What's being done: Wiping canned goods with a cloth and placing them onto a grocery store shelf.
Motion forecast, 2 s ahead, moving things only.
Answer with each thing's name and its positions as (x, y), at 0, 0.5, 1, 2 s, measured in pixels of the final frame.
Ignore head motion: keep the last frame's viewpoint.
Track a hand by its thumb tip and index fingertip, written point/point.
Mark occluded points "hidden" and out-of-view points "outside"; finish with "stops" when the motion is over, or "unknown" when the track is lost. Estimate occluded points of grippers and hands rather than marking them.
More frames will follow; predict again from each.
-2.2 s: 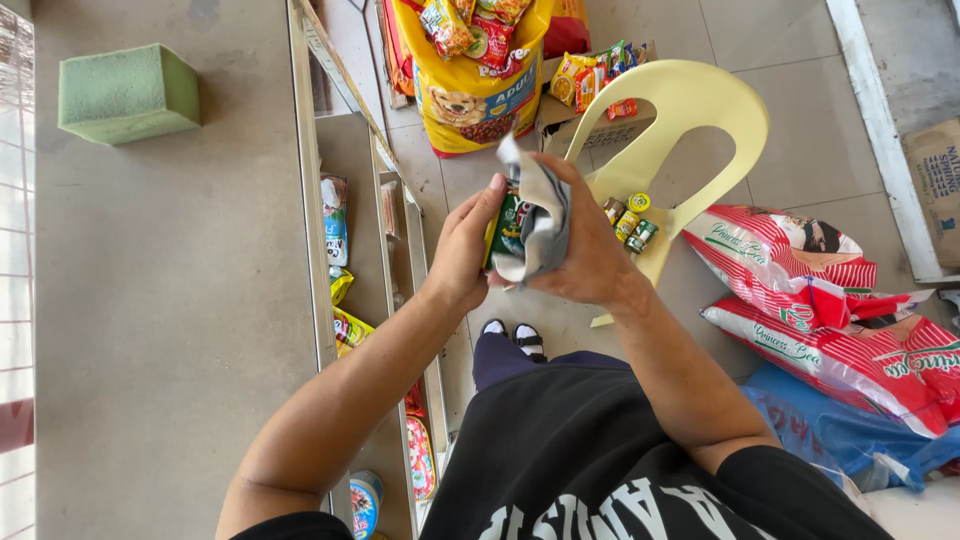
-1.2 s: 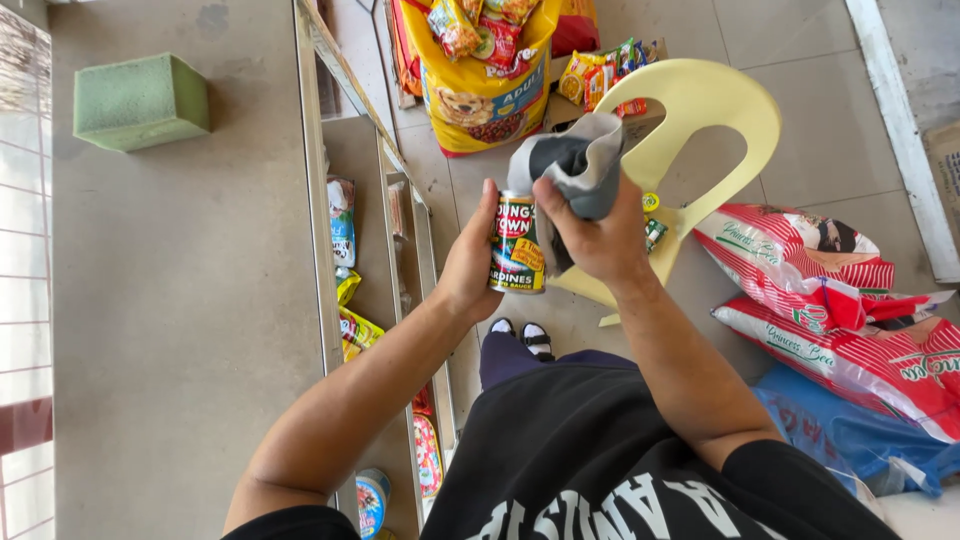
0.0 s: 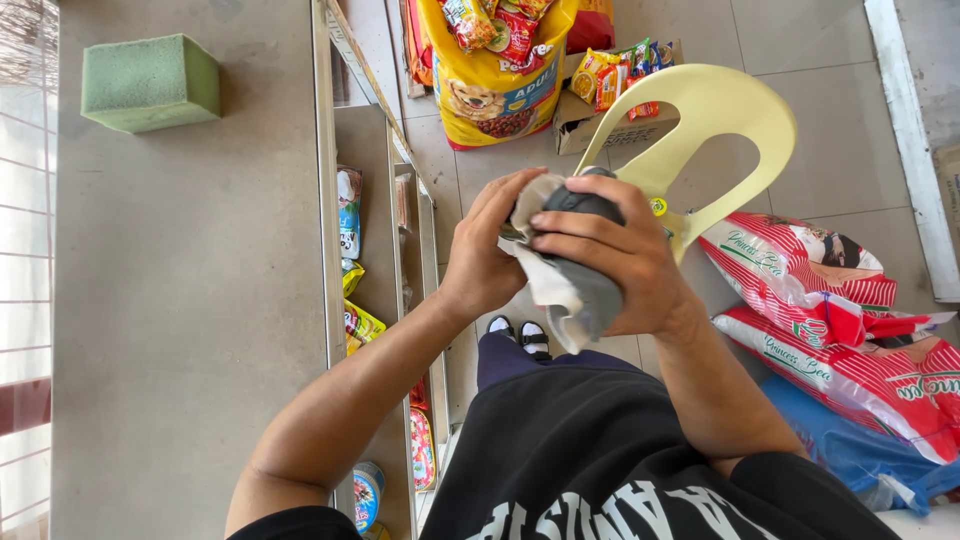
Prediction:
Young's Town sardine can: hidden hidden (519, 203) (493, 187)
gray and white cloth: (570, 258) (582, 248) (616, 229) (536, 260)
left hand: (555, 238)/(540, 171) (556, 244)/(546, 177) (481, 168)/(507, 174) (441, 154)/(497, 170)
right hand: (526, 305)/(529, 238) (549, 281)/(550, 231) (575, 243)/(591, 178) (506, 283)/(499, 238)

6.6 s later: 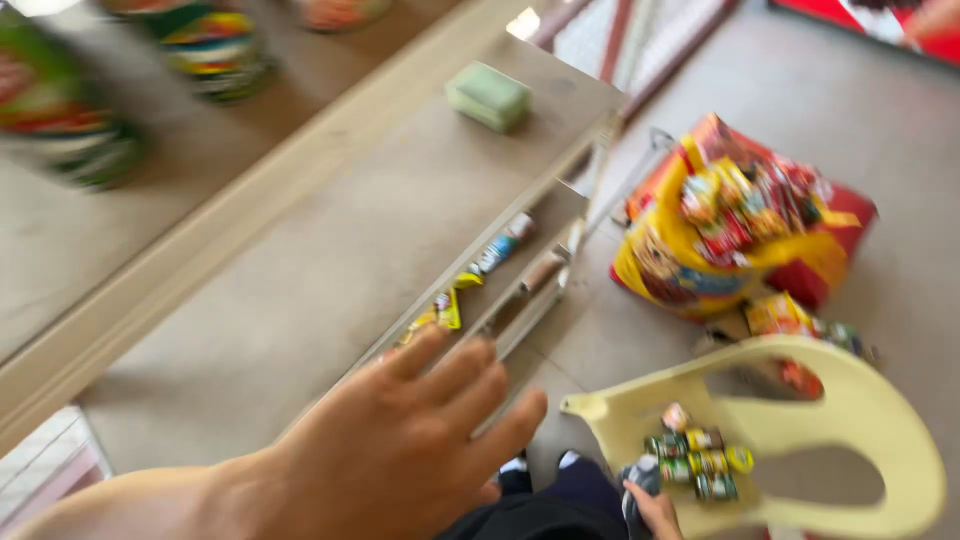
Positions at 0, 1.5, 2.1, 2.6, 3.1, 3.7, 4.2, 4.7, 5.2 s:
green Lucky 7 sardine can: (666, 445) (666, 445) (674, 378) (682, 333) (640, 323) (633, 318) (615, 314) (621, 326) (628, 317)
gray and white cloth: (642, 486) hidden hidden outside (677, 418) (642, 333) (642, 317) (672, 306) (660, 315)
left hand: (483, 475)/(523, 384) (680, 444)/(670, 429) (690, 392)/(691, 375) (676, 306)/(696, 302) (645, 284)/(657, 302) (638, 284)/(643, 303) (624, 292)/(636, 294) (625, 289)/(641, 291) (625, 282)/(646, 283)

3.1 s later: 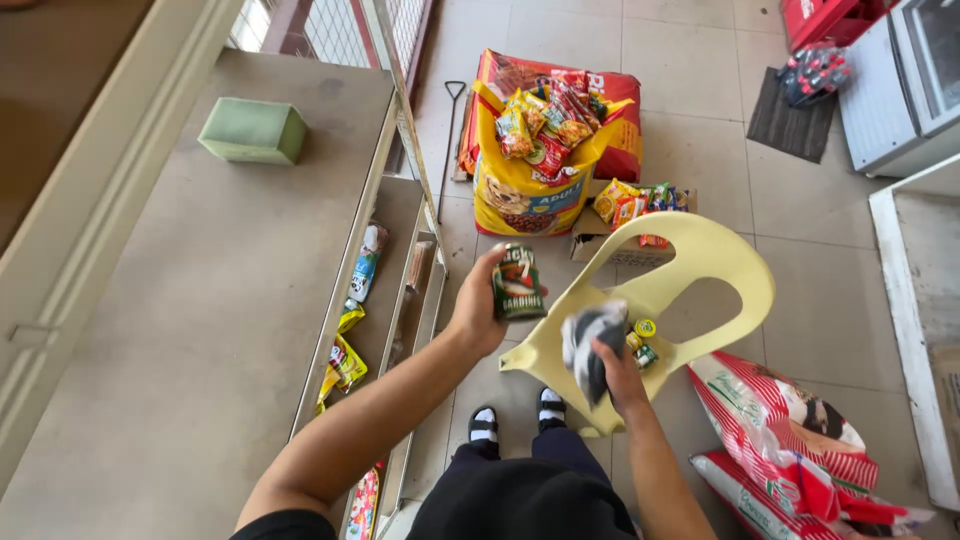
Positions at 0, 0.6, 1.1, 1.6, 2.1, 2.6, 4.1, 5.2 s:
green Lucky 7 sardine can: (518, 282) (507, 284) (490, 287) (499, 299) (502, 287) (499, 296) (500, 287) (501, 286)
gray and white cloth: (594, 345) (519, 297) (511, 282) (534, 257) (526, 271) (528, 275) (578, 250) (547, 264)
left hand: (503, 243)/(524, 253) (495, 249)/(509, 264) (486, 262)/(499, 257) (484, 260)/(500, 254) (480, 254)/(501, 244) (477, 259)/(499, 249) (469, 251)/(510, 265) (492, 266)/(514, 271)
right hand: (590, 338)/(595, 340) (496, 335)/(528, 252) (481, 305)/(513, 246) (498, 279)/(525, 252) (481, 324)/(522, 246) (487, 310)/(519, 259) (556, 273)/(571, 246) (522, 272)/(545, 254)

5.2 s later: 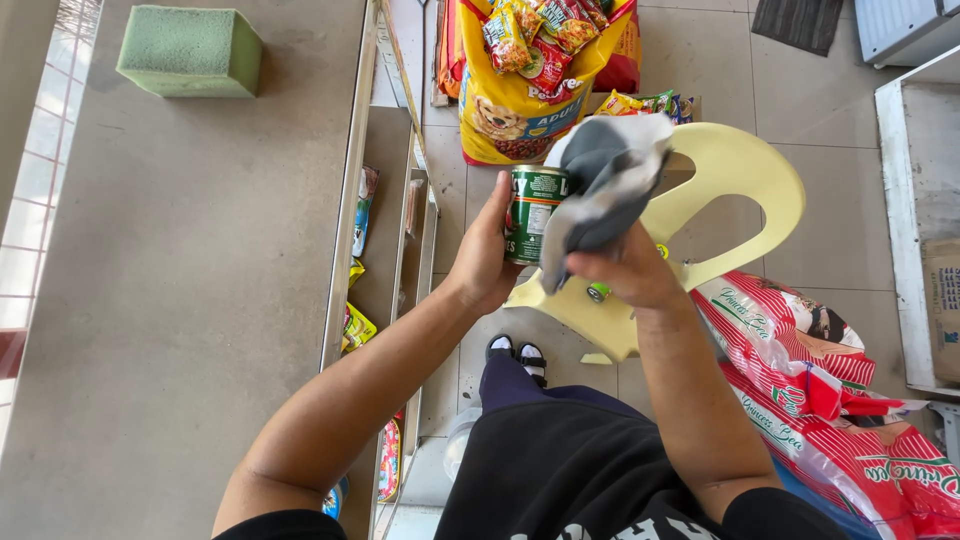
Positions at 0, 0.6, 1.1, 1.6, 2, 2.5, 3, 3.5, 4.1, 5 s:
green Lucky 7 sardine can: (535, 216) (549, 239) (540, 212) (533, 224) (566, 241) (537, 220) (548, 237) (535, 216) (538, 210) (530, 232)
gray and white cloth: (603, 186) (610, 169) (632, 178) (596, 181) (667, 142) (580, 198) (616, 176) (603, 204) (579, 204) (594, 188)
left hand: (527, 192)/(552, 197) (536, 187)/(560, 198) (503, 169)/(552, 193) (527, 187)/(554, 201) (549, 206)/(571, 209) (510, 183)/(551, 199) (529, 195)/(562, 200) (510, 182)/(541, 200) (523, 187)/(553, 190) (513, 183)/(550, 203)
right hand: (572, 198)/(599, 174) (558, 222)/(586, 190) (611, 224)/(604, 190) (548, 255)/(569, 241) (639, 152)/(647, 140) (538, 264)/(554, 237) (563, 220)/(584, 193) (588, 231)/(595, 189) (542, 258)/(572, 200) (550, 213)/(586, 167)

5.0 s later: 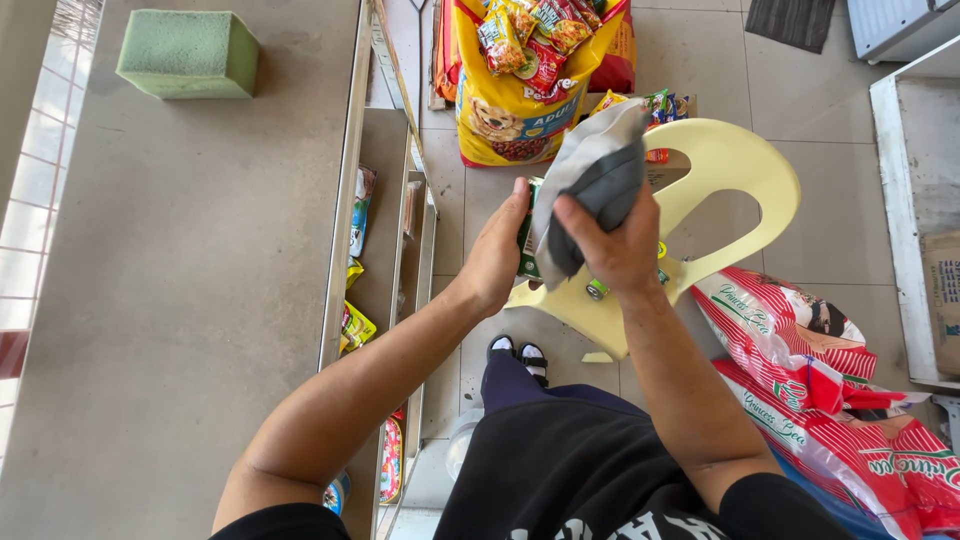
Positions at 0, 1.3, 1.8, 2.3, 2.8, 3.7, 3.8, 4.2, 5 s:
green Lucky 7 sardine can: (530, 231) (531, 234) (547, 245) (521, 235) (535, 249) (534, 233) (526, 230) (548, 239) (533, 240)
gray and white cloth: (593, 186) (595, 181) (643, 151) (563, 221) (574, 205) (585, 186) (565, 205) (622, 142) (583, 188)
right hand: (548, 212)/(584, 166) (542, 232)/(587, 173) (624, 159)/(635, 150) (534, 279)/(590, 154) (545, 234)/(571, 178) (544, 222)/(579, 177) (529, 261)/(573, 167) (603, 149)/(612, 142) (549, 230)/(577, 194)

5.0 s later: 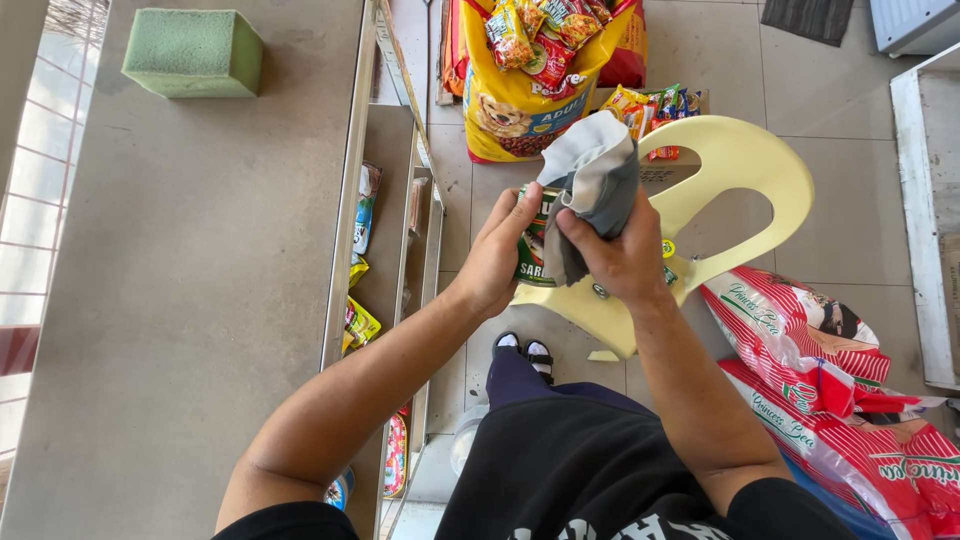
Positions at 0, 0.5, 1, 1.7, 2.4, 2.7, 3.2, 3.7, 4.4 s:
green Lucky 7 sardine can: (538, 239) (552, 237) (534, 220) (546, 248) (524, 223) (525, 219) (549, 231) (532, 221) (566, 237)
gray and white cloth: (591, 186) (623, 166) (604, 203) (600, 191) (561, 227) (559, 222) (628, 171) (567, 224) (631, 133)
left hand: (530, 182)/(545, 201) (525, 191)/(552, 199) (492, 176)/(548, 194) (530, 198)/(549, 197) (500, 178)/(542, 193) (512, 186)/(542, 195) (527, 188)/(558, 201) (508, 173)/(557, 202) (540, 186)/(573, 210)
right hand: (555, 228)/(584, 192) (593, 170)/(609, 172) (583, 245)/(606, 176) (572, 197)/(597, 183) (531, 277)/(572, 168) (526, 269)/(574, 168) (643, 144)/(639, 134) (527, 274)/(576, 159) (614, 131)/(642, 117)

